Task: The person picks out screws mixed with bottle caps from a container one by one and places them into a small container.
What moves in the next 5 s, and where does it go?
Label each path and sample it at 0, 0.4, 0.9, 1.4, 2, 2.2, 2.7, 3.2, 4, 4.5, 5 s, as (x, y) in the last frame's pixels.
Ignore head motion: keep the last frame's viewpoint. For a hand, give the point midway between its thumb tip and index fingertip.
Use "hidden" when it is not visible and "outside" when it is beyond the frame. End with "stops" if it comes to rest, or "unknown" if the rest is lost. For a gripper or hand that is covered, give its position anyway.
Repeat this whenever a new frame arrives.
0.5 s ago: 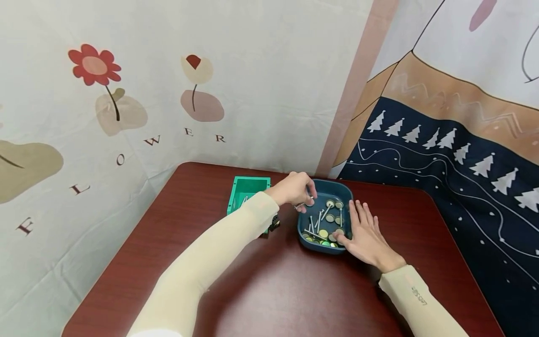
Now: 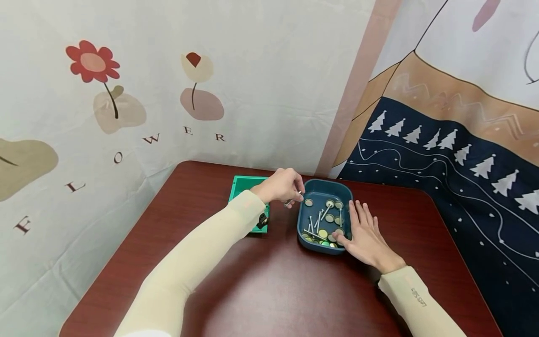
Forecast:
long silver screw: (293, 198) (278, 196) (263, 194) (256, 195) (251, 202) (250, 204) stops
left hand: (296, 198) (281, 195) (264, 192) (256, 194) (249, 198) (247, 197) (246, 194) (249, 196) (264, 193) (284, 198) (304, 204)

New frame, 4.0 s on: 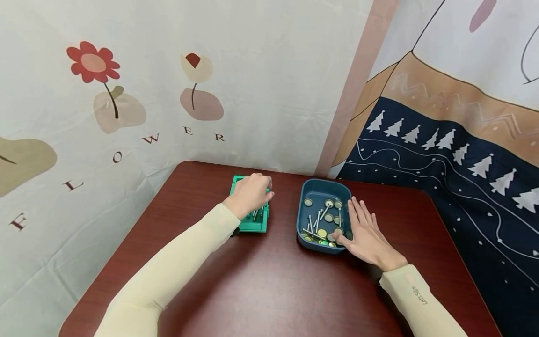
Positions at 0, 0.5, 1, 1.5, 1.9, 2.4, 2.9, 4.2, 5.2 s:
long silver screw: (339, 216) (339, 216) (339, 216) (339, 216) (339, 216) (339, 216) (340, 219) hidden (321, 199)
left hand: (264, 193) (283, 198) (303, 203) (319, 210) (327, 219) (331, 225) (327, 218) (328, 215) (317, 201)

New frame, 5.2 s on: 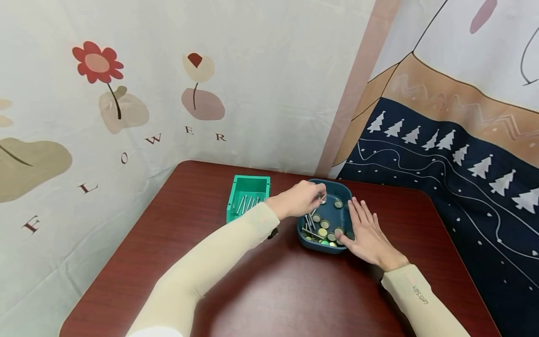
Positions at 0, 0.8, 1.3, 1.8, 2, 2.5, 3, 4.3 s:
long silver screw: (322, 198) (292, 185) (272, 181) (260, 182) (256, 185) (251, 192) (248, 202) hidden
left hand: (317, 201) (288, 189) (268, 183) (256, 181) (253, 184) (250, 189) (250, 190) (259, 186)

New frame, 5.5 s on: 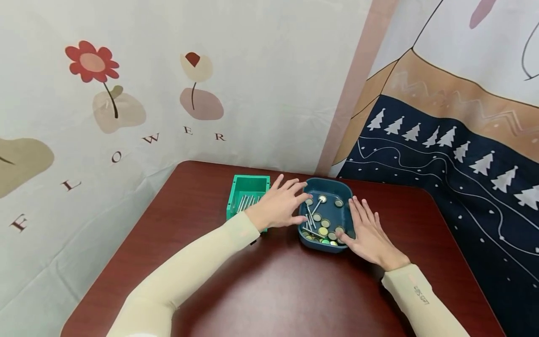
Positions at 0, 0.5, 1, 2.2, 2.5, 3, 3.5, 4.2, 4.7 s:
long silver screw: (312, 232) (312, 232) (312, 232) (317, 229) (322, 225) (322, 221) (317, 214) (307, 207) hidden
left hand: (302, 209) (311, 218) (313, 224) (307, 222) (315, 219) (314, 218) (312, 214) (306, 206) (289, 197)

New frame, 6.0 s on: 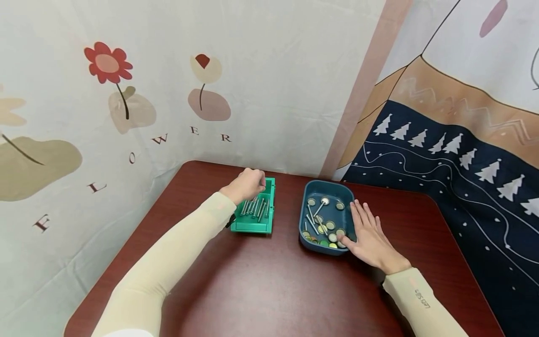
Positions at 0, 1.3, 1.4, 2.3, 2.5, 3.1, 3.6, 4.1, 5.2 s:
long silver screw: (255, 194) (253, 206) (253, 206) hidden hidden hidden hidden hidden hidden
long silver screw: (314, 220) (314, 220) (314, 220) (314, 220) (314, 220) (314, 220) hidden hidden (324, 225)
left hand: (257, 188) (253, 193) (254, 191) (284, 184) (292, 186) (311, 200) (319, 216) (315, 228) (317, 223)

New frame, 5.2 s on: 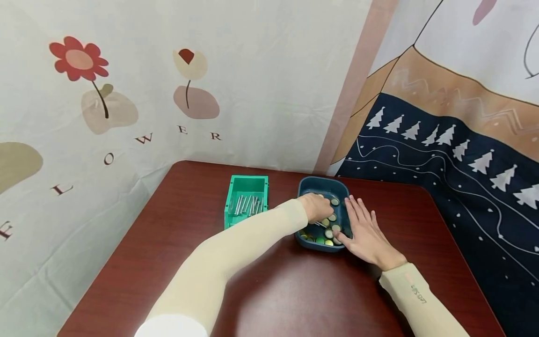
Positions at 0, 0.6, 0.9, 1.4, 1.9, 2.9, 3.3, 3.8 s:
long silver screw: (319, 223) (321, 218) (323, 214) (325, 208) (315, 203) (291, 194) (276, 191) (262, 190)
left hand: (312, 221) (312, 219) (317, 218) (321, 213) (311, 206) (286, 197) (272, 194) (257, 191)

